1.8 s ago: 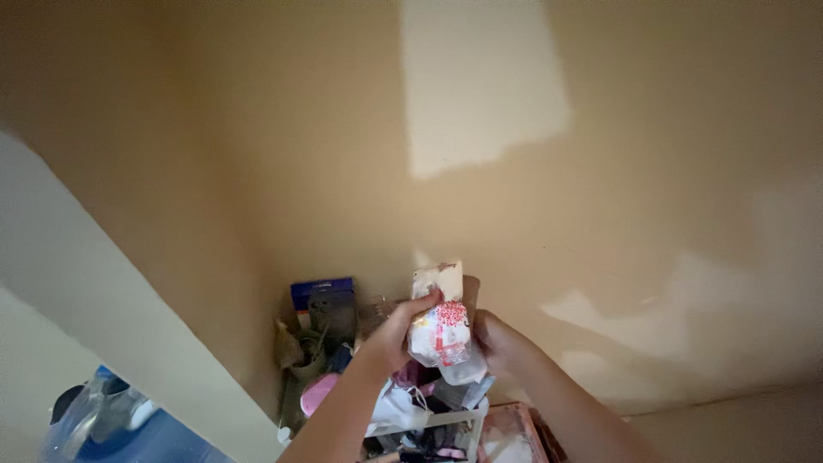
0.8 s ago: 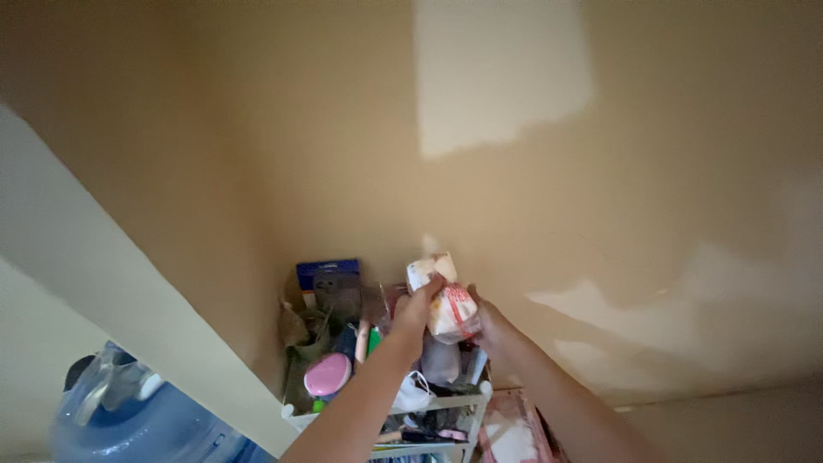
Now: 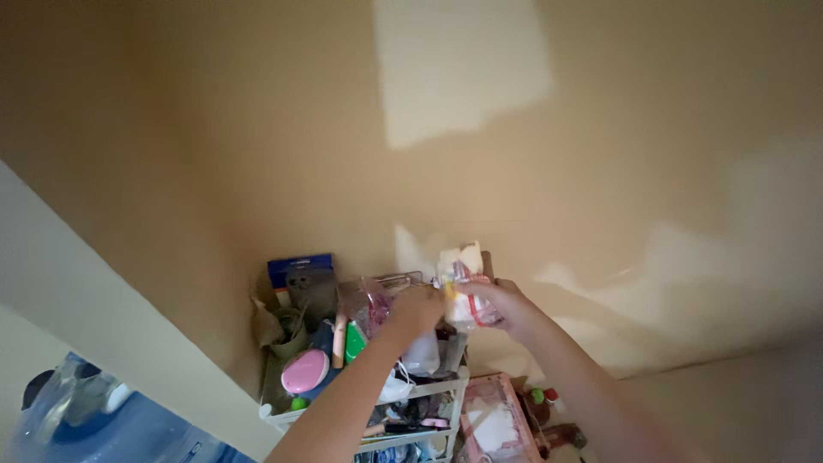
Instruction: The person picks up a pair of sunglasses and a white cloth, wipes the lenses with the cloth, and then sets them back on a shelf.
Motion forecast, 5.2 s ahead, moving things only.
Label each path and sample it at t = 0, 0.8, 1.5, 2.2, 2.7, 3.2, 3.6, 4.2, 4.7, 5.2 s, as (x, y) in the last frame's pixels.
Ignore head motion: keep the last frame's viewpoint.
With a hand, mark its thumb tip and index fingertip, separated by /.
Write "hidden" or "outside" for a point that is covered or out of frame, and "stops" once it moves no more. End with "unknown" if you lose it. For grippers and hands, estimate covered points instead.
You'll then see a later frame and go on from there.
bundle of white and red plastic packets: (467, 289) (445, 310) (440, 306) (432, 298) stops
pink oval case: (305, 372) (305, 372) (305, 372) (305, 372) (305, 372) (309, 366) (303, 372) (295, 370) (291, 368) (288, 371)
left hand: (440, 303)/(435, 302) (430, 320)/(419, 308) (422, 303)/(409, 273) (379, 285)/(350, 260) (383, 287)/(356, 262) (323, 347)/(311, 334) (328, 380)/(307, 373) (299, 380)/(304, 376) (298, 389)/(300, 371) (289, 380)/(290, 372)
right hand: (461, 289)/(461, 291) (442, 310)/(443, 323) (439, 280)/(458, 287) (437, 276)/(440, 272) (430, 280)/(453, 253) (332, 361)/(330, 342) (334, 379)/(342, 360) (346, 353)/(329, 318) (338, 354)/(327, 339) (334, 337)/(325, 335)

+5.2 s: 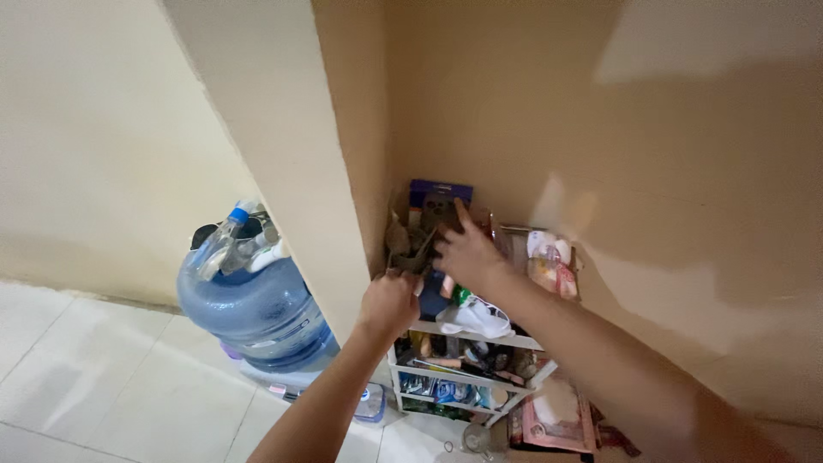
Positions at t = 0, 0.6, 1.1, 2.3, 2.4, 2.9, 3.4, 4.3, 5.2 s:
pink oval case: (415, 286) (405, 307) stops
peach cosmetic tube: (447, 286) (486, 233) hidden (448, 291) stops
white face mask: (476, 318) (476, 318) hidden (444, 235) (444, 229) (423, 197) (293, 217) (331, 304) (346, 314)
left hand: (410, 294)/(411, 287) (468, 257)/(468, 248) (459, 319)/(444, 299) (444, 259)/(425, 230) (440, 261)/(422, 235) (424, 243)/(397, 201) (208, 247)/(192, 226) (245, 257)/(238, 225) (257, 250)/(245, 230)
right hand: (458, 269)/(448, 265) (488, 231)/(494, 238) (451, 252)/(452, 247) (457, 232)/(466, 206) (461, 222)/(470, 196) (435, 204)/(424, 190) (212, 233)/(218, 224) (294, 274)/(290, 279) (273, 245)/(316, 244)

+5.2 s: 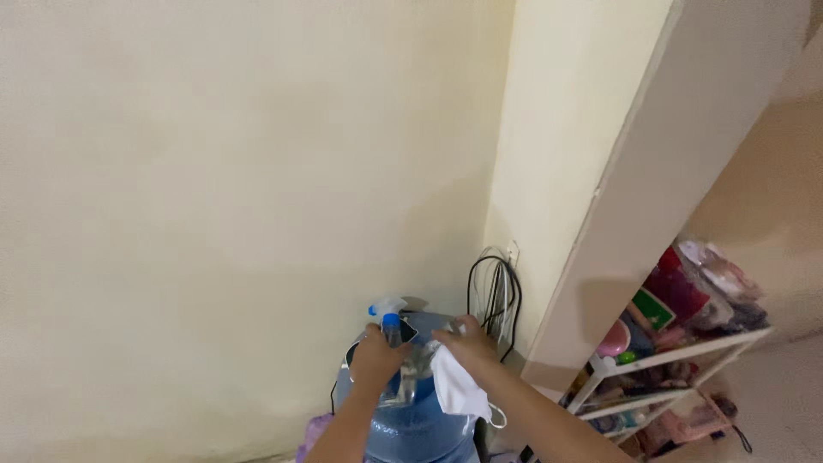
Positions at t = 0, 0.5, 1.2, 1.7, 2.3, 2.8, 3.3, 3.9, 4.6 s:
white face mask: (457, 385) (450, 391) (463, 395) (504, 410) (683, 397) outside outside outside outside
clear spray bottle with blue collar: (391, 351) (398, 361) (391, 337) (413, 327) (561, 337) (737, 326) outside outside outside
clear bottle with silver neck: (423, 360) (424, 377) (425, 372) (448, 378) (596, 364) (787, 366) outside outside outside
left hand: (409, 346)/(376, 333) (414, 351)/(393, 349) (407, 324)/(392, 319) (425, 324)/(415, 299) (577, 350)/(577, 291) (764, 339)/(746, 289) outside outside outside
right hand: (433, 332)/(459, 316) (434, 341)/(456, 330) (440, 341)/(462, 329) (466, 347)/(487, 326) (612, 320)/(621, 286) outside outside outside outside

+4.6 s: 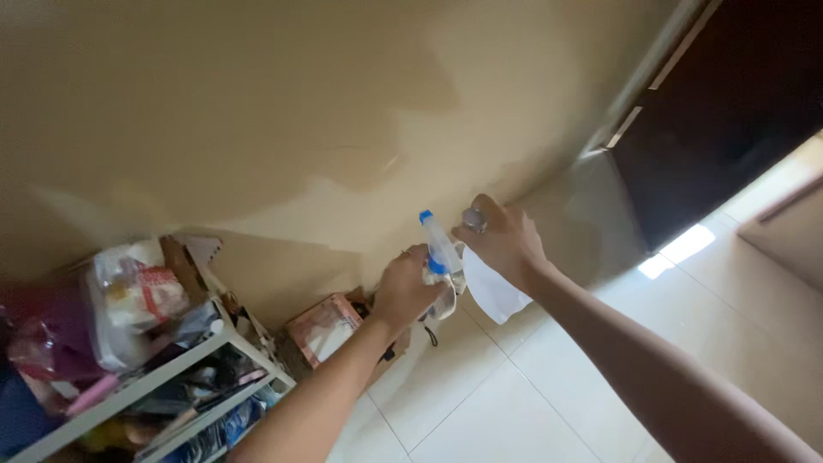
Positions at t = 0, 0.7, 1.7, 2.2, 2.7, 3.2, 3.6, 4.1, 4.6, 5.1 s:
white face mask: (495, 286) (482, 262) (444, 281) (444, 288) (456, 292) (472, 314) (449, 239) (312, 212) outside outside
clear spray bottle with blue collar: (440, 270) (444, 262) (417, 288) (411, 280) (421, 298) stops
clear bottle with silver neck: (465, 251) (459, 236) (421, 266) (420, 272) (429, 287) stops
left hand: (444, 284)/(436, 262) (445, 270)/(441, 262) (414, 288)/(413, 284) (417, 286)/(407, 280) (420, 305)/(408, 296) (461, 296)/(449, 301) (420, 242)/(402, 241) (135, 276)/(21, 226) outside unknown
right hand: (456, 230)/(472, 218) (453, 238)/(461, 229) (418, 270)/(417, 257) (422, 275)/(419, 261) (438, 271)/(448, 254) (439, 279)/(442, 284) (391, 223)/(391, 229) (165, 239)/(161, 188) outside unknown

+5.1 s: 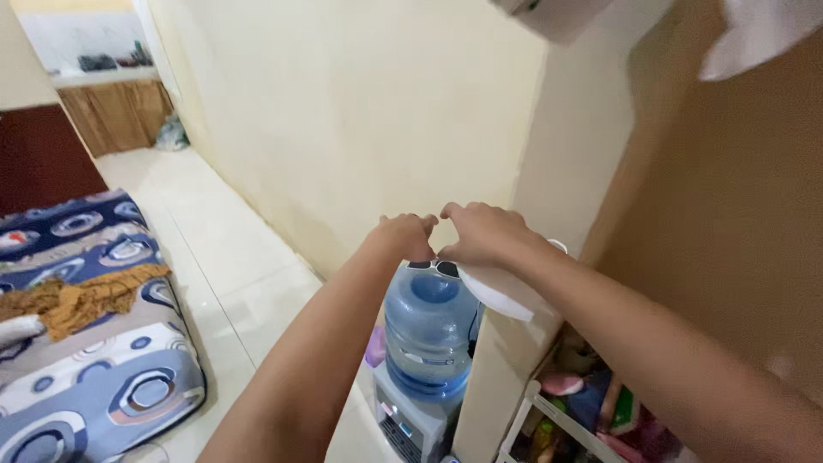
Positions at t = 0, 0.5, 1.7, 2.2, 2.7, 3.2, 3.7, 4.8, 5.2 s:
white face mask: (499, 292) (456, 258) (442, 318) (429, 273) (568, 374) (630, 417) (576, 434) (569, 447) (643, 461)
white-framed sunglasses: (433, 266) (433, 266) (429, 281) (423, 209) (553, 276) (637, 347) (607, 342) (589, 362) (580, 356)
left hand: (433, 264)/(433, 221) (424, 260)/(426, 227) (430, 284)/(432, 267) (430, 218)/(439, 193) (583, 277)/(586, 256) (671, 333)/(672, 349) (627, 346)/(630, 375) (617, 371)/(608, 390) (676, 406)/(676, 379)
right hand: (443, 262)/(447, 216) (427, 238)/(439, 200) (434, 280)/(470, 272) (415, 219)/(449, 209) (548, 290)/(567, 285) (635, 344)/(631, 326) (585, 378)/(615, 388) (599, 397)/(617, 388) (713, 415)/(712, 413)

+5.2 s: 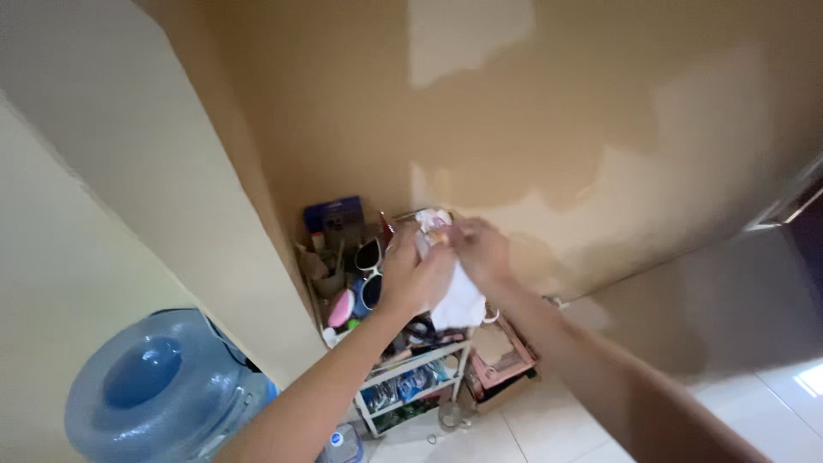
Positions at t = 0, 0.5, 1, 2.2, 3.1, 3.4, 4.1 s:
white face mask: (457, 293) (674, 299) outside hidden hidden hidden hidden
left hand: (443, 245)/(422, 228) (697, 258)/(672, 259) outside unknown
right hand: (450, 226)/(448, 226) (720, 222)/(720, 226) outside unknown

